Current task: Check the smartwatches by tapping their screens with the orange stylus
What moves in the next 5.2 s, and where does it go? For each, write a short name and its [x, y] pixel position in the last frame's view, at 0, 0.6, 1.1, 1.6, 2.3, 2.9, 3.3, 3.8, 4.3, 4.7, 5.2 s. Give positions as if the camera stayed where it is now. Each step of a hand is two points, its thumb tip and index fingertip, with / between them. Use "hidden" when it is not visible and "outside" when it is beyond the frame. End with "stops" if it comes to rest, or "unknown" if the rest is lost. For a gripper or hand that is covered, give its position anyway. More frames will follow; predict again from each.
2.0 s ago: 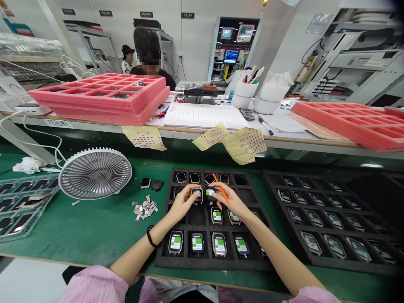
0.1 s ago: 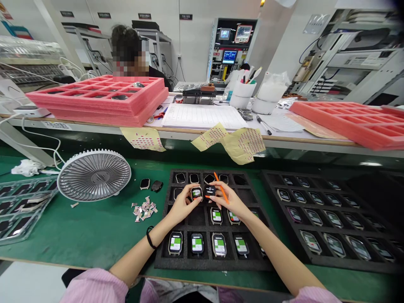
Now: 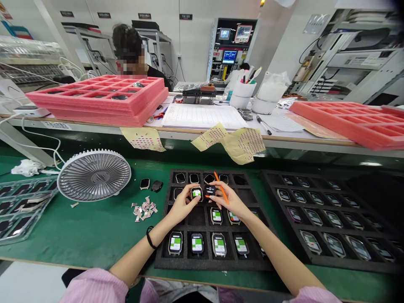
square smartwatch: [210, 191] [211, 194] [210, 192] [212, 193] stops

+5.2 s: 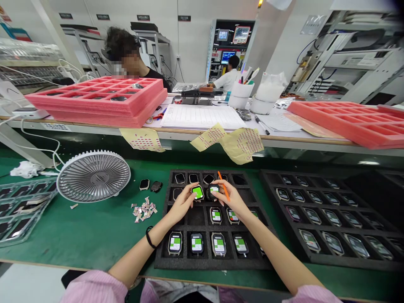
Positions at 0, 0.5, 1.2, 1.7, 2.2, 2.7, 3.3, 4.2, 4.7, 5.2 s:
orange stylus: [223, 186] [224, 186] [222, 187] [214, 193] [218, 200] [213, 197] [229, 189] [235, 202] stops
square smartwatch: [198, 193] [198, 192] [200, 197] [199, 199] [200, 204] [200, 206] [200, 201] stops
square smartwatch: [214, 193] [214, 193] [210, 193] [206, 198] [206, 203] [206, 204] [205, 200] stops
left hand: [198, 194]/[199, 184] [201, 198]/[199, 183] [204, 204]/[203, 188] [198, 203]/[203, 191] [203, 209]/[207, 194] [203, 210]/[209, 196] [203, 208]/[205, 191] [201, 206]/[201, 188] stops
right hand: [211, 193]/[212, 185] [212, 192]/[212, 185] [212, 189]/[209, 186] [204, 201]/[201, 189] [207, 206]/[200, 196] [205, 209]/[201, 198] [227, 185]/[211, 185] [235, 192]/[216, 201] [233, 193]/[215, 203] [232, 192]/[214, 200]

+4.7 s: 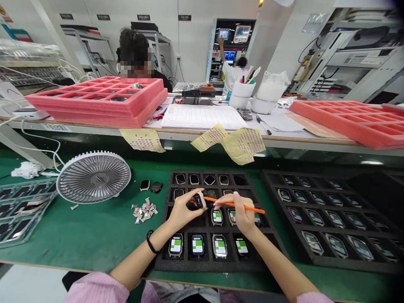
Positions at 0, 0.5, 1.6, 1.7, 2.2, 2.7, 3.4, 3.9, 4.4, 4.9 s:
orange stylus: [234, 205] [234, 203] [222, 193] [222, 193] [254, 186] [260, 198] [240, 212] [251, 204] stops
square smartwatch: [199, 200] [200, 200] [198, 197] [198, 196] [184, 203] [179, 215] stops
square smartwatch: [204, 199] [204, 198] [210, 196] [210, 196] [244, 188] [249, 197] stops
silver smartwatch: [234, 217] [234, 217] [234, 217] [234, 217] [234, 217] [234, 217] [235, 220] [240, 212] [242, 210] [239, 209]
left hand: [202, 208]/[204, 190] [202, 206]/[204, 189] [204, 203]/[201, 189] [203, 203]/[201, 188] [189, 208]/[189, 194] [196, 220]/[198, 211] [219, 210]/[219, 215] [221, 210]/[222, 215] [224, 212]/[228, 211] [223, 208]/[226, 211]
right hand: [235, 194]/[216, 204] [234, 193]/[215, 201] [214, 192]/[220, 198] [214, 193]/[220, 198] [241, 182]/[250, 189] [250, 193]/[252, 202] [232, 207]/[227, 211] [241, 200]/[234, 200] [243, 198]/[235, 197] [241, 197]/[233, 196]

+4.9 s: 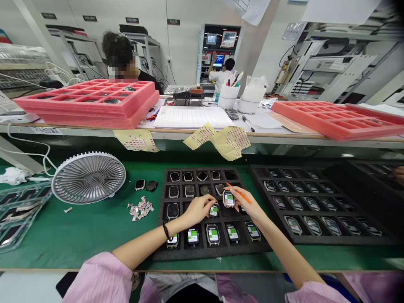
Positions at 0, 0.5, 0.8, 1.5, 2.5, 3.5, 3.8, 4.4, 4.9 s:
orange stylus: [239, 194] [222, 183] [213, 179] [213, 185] stops
silver smartwatch: [214, 210] [196, 193] [189, 192] [189, 192] [188, 192] [188, 191] [188, 191] [188, 191] [187, 195]
silver smartwatch: [229, 199] [211, 187] [203, 185] [203, 190] stops
left hand: [215, 201]/[218, 204] [200, 194]/[198, 185] [191, 190]/[192, 184] [193, 193]/[191, 187] [188, 188]/[191, 186] [193, 195]/[190, 185] [192, 193]/[190, 185] [191, 193]/[190, 185] [191, 191]/[191, 189]
right hand: [231, 189]/[224, 190] [211, 189]/[209, 180] [203, 184]/[200, 180] [204, 190]/[200, 185] [207, 185]/[203, 185] [204, 190]/[201, 185] [204, 190]/[203, 185] [203, 196]/[200, 185] [204, 189]/[200, 187]

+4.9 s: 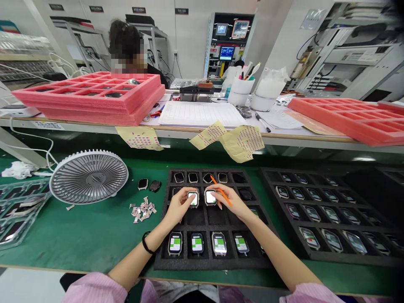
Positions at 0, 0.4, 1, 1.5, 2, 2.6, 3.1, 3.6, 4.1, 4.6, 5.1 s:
silver smartwatch: [193, 199] [193, 201] [194, 195] [193, 200] [194, 193] [193, 192] [194, 193] [193, 194] [192, 194] [193, 194] [206, 198]
silver smartwatch: [210, 197] [213, 198] [210, 195] [211, 196] [212, 194] [210, 192] [214, 194] [213, 193] [220, 194] [213, 192] [213, 194]
left hand: [196, 195]/[197, 192] [198, 195]/[197, 195] [199, 200]/[197, 187] [195, 192]/[197, 193] [198, 200]/[195, 185] [196, 197]/[194, 184] [197, 197]/[195, 184] [197, 198]/[194, 185] [197, 197]/[194, 185] [198, 201]/[194, 184] [207, 204]/[210, 190]
right hand: [211, 193]/[207, 191] [211, 193]/[208, 192] [209, 202]/[206, 189] [211, 193]/[208, 189] [214, 188]/[209, 187] [210, 197]/[208, 186] [213, 190]/[211, 187] [210, 197]/[209, 186] [215, 189]/[215, 189] [210, 201]/[210, 187] [210, 191]/[204, 187]

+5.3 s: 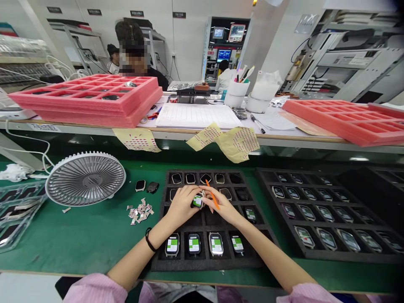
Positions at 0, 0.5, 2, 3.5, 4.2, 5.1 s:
orange stylus: [213, 194] [216, 200] [232, 203] [229, 205] [217, 195] [221, 191]
left hand: [200, 203]/[204, 191] [209, 212]/[207, 195] [204, 206]/[201, 189] [203, 206]/[200, 189] [207, 206]/[204, 188] [201, 202]/[197, 182]
right hand: [203, 198]/[198, 188] [205, 205]/[198, 195] [235, 192]/[216, 204] [232, 193]/[213, 208] [203, 199]/[217, 200] [211, 191]/[221, 198]

